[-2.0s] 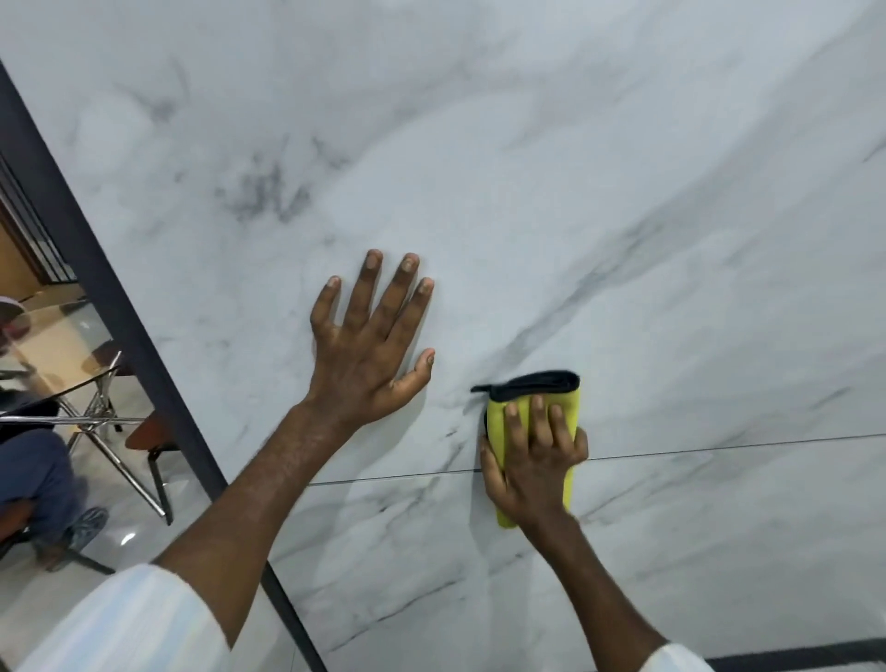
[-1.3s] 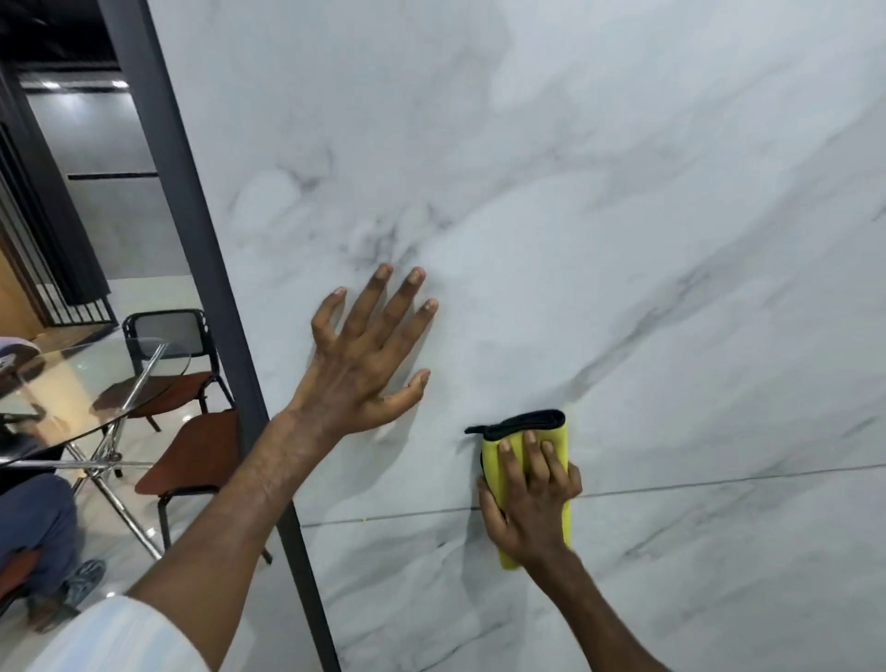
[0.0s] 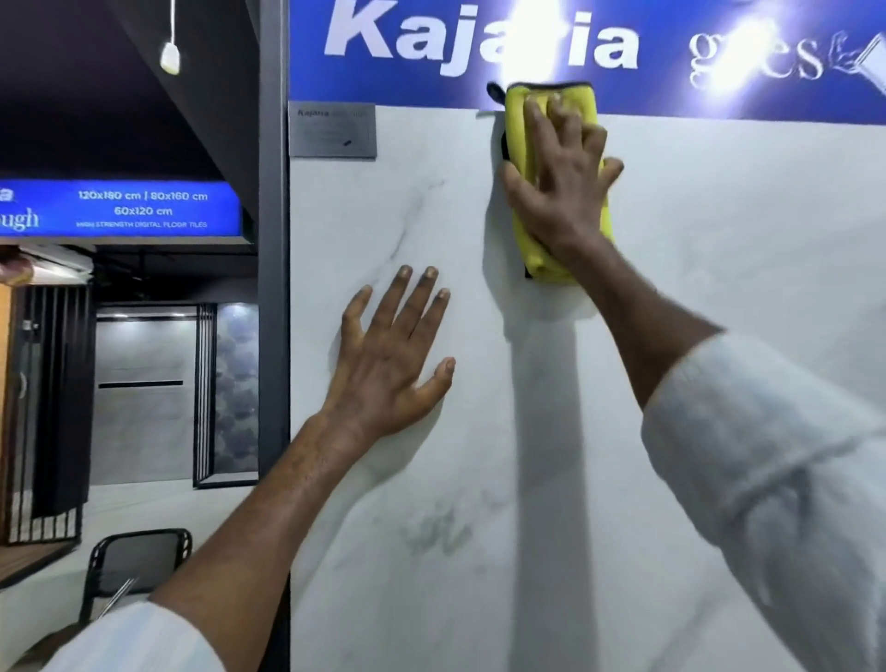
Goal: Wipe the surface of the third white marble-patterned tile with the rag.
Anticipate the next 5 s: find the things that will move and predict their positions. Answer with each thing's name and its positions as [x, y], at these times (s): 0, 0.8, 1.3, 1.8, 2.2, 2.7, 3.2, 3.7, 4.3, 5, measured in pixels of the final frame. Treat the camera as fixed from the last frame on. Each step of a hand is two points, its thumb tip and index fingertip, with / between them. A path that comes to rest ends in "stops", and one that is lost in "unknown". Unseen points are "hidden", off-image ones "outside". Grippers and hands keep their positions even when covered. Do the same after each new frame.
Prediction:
yellow rag with black trim: [556, 180] [498, 261] [461, 170] [499, 617] [489, 527] [483, 573] [472, 591] outside outside [419, 400]
left hand: [442, 357]/[435, 292] [387, 394]/[380, 326] [389, 397]/[381, 327] [339, 522]/[324, 446] [346, 540]/[314, 468] [317, 569]/[303, 573] [315, 571]/[303, 578] [317, 566]/[303, 575] [313, 535]/[296, 510] [299, 352]/[285, 330]
right hand: [509, 182]/[535, 120] [447, 271]/[467, 205] [406, 162]/[428, 96] [447, 588]/[461, 519] [436, 533]/[452, 471] [439, 568]/[463, 509] [426, 601]/[453, 538] outside outside [370, 378]/[392, 307]

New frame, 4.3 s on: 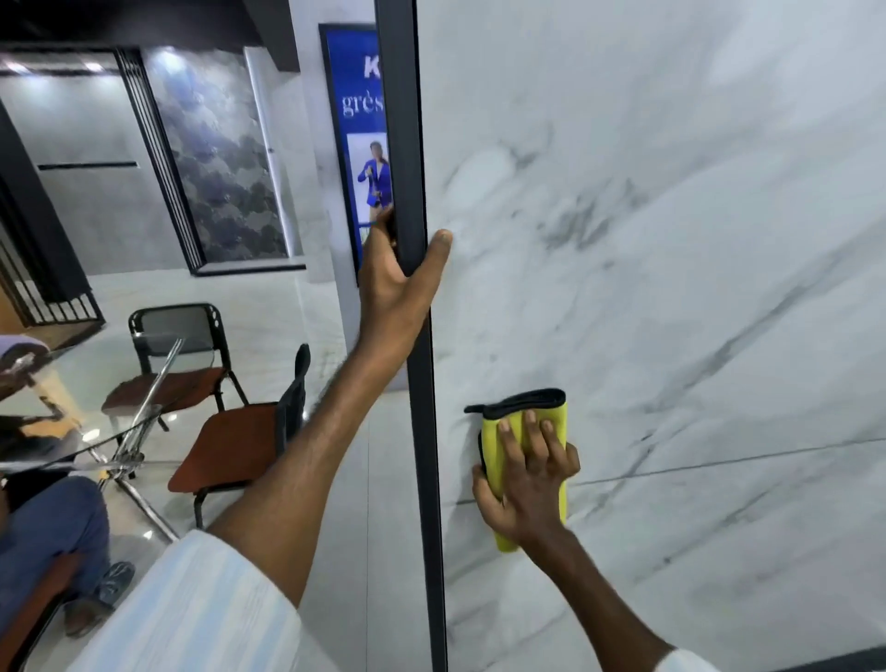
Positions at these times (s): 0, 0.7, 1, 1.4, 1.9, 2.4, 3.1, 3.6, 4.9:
yellow rag with black trim: [523, 464] [589, 57] outside outside outside [510, 202] [492, 308] [502, 420] [490, 578]
left hand: [442, 237]/[416, 216] outside outside outside outside [397, 181]/[413, 179] [401, 183]/[412, 180] [405, 268]/[405, 251] [429, 557]/[419, 516]
right hand: [479, 464]/[499, 411] [521, 25]/outside outside outside outside [457, 196]/[483, 109] [448, 321]/[464, 261] [461, 421]/[478, 370] [457, 571]/[468, 542]

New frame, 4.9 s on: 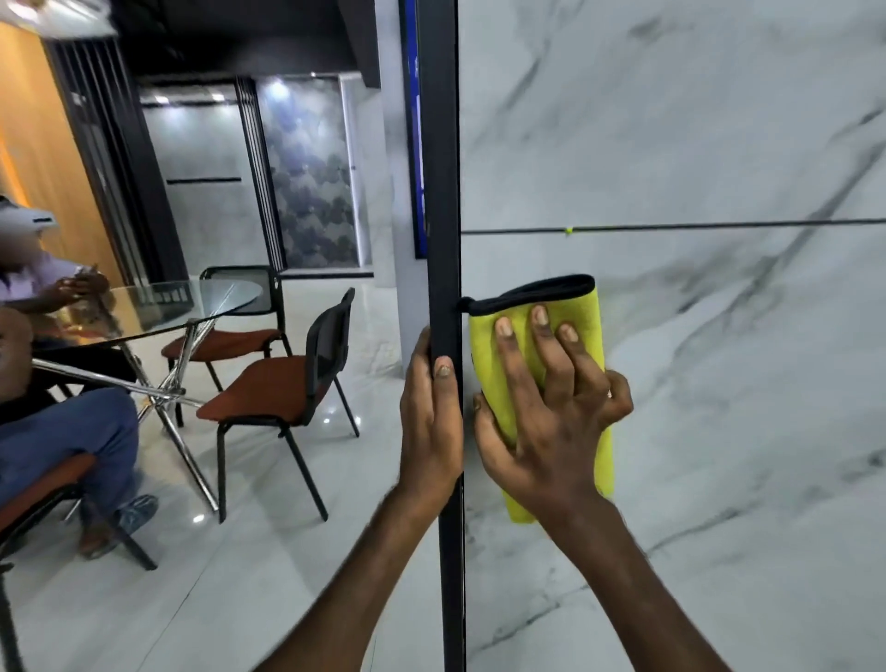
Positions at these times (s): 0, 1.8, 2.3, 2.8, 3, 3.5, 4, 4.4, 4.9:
yellow rag with black trim: [541, 395] outside outside outside outside outside [605, 575] [611, 569] [647, 472]
left hand: [442, 351]/[435, 320] [443, 539]/[457, 524] unknown
right hand: [487, 391]/[508, 318] outside/[479, 643] outside outside outside outside/[555, 670] [556, 554]/[591, 502] [558, 530]/[582, 482] [589, 461]/[624, 394]

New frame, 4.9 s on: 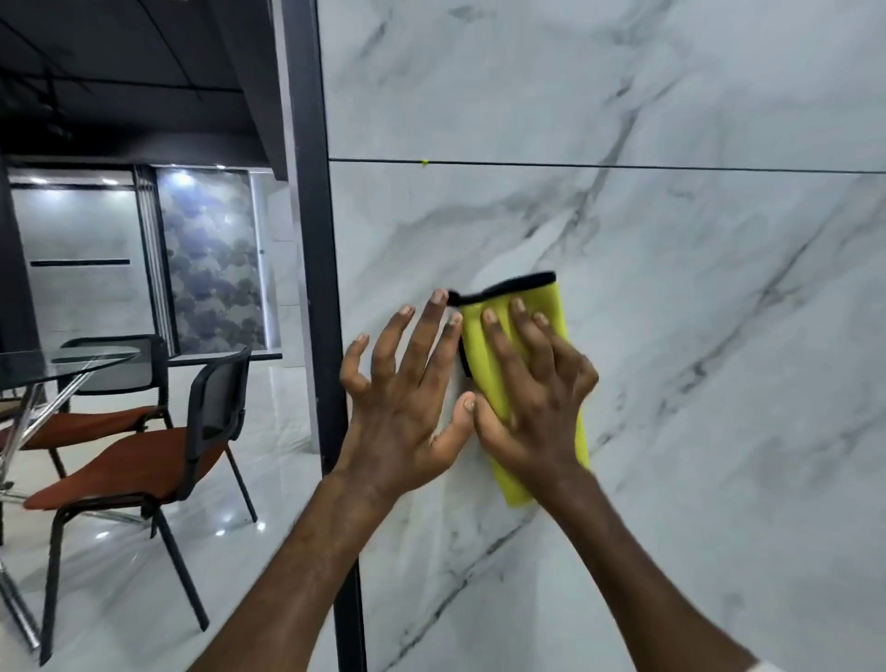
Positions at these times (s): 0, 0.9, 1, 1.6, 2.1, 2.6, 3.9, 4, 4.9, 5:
yellow rag with black trim: [523, 385] [588, 455] [589, 433] outside outside outside [675, 597] [677, 616] [703, 204] [706, 217]
left hand: [456, 386]/[439, 315] [501, 526]/[493, 461] [506, 533]/[493, 468] [519, 571]/[494, 517] [517, 579]/[496, 531] [544, 639]/[536, 584] [571, 538]/[565, 484] [572, 538]/[570, 483] [572, 373]/[564, 314] [590, 369]/[581, 309]
right hand: [473, 389]/[494, 313] [544, 463]/[556, 401] [544, 446]/[559, 387] outside/[551, 655] outside outside [625, 606]/[644, 549] [625, 618]/[639, 555] [652, 207]/[682, 126] [659, 216]/[690, 138]

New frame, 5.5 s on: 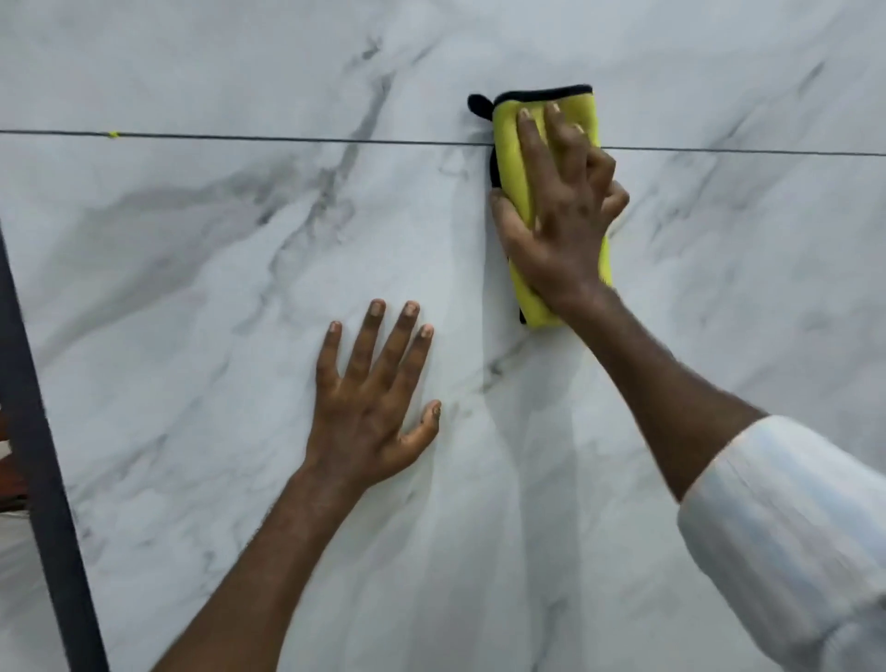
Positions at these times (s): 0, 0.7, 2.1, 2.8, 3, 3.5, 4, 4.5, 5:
yellow rag with black trim: [551, 205] [554, 439] [588, 652] [634, 581] [645, 659] [647, 424] [655, 182] [718, 236] [695, 518]
left hand: [424, 388]/[411, 318] [469, 535]/[469, 472] [484, 634]/[473, 585] [486, 636]/[480, 581] [535, 536]/[527, 479] [518, 445]/[508, 386] [553, 375]/[531, 308] [605, 378]/[595, 309] [623, 469]/[615, 409]
right hand: [498, 219]/[526, 136] [509, 436]/[537, 384] [551, 671]/[562, 618] [590, 606]/[611, 544] [594, 654]/[607, 586] [600, 435]/[614, 367] [612, 200]/[627, 114] [668, 239]/[692, 162] [646, 524]/[658, 460]

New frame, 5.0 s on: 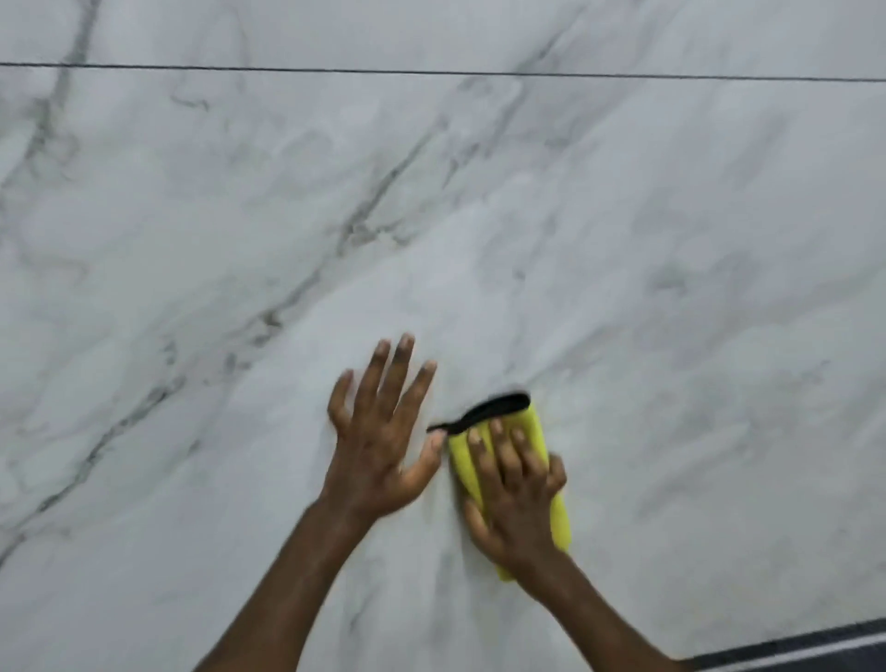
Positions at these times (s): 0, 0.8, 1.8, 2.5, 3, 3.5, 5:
yellow rag with black trim: [508, 482] [513, 620] outside [585, 582] [592, 473] [602, 353] [683, 423]
left hand: [430, 428]/[420, 366] [420, 452]/[400, 398] [485, 546]/[482, 497] [488, 505]/[487, 458] [483, 426]/[482, 378] [500, 391]/[485, 334] [585, 452]/[594, 396]
right hand: [465, 486]/[478, 421] [472, 620]/[485, 563] outside/[547, 637] [553, 599]/[547, 542] [552, 472]/[562, 419] [554, 365]/[568, 295] [627, 413]/[658, 355]

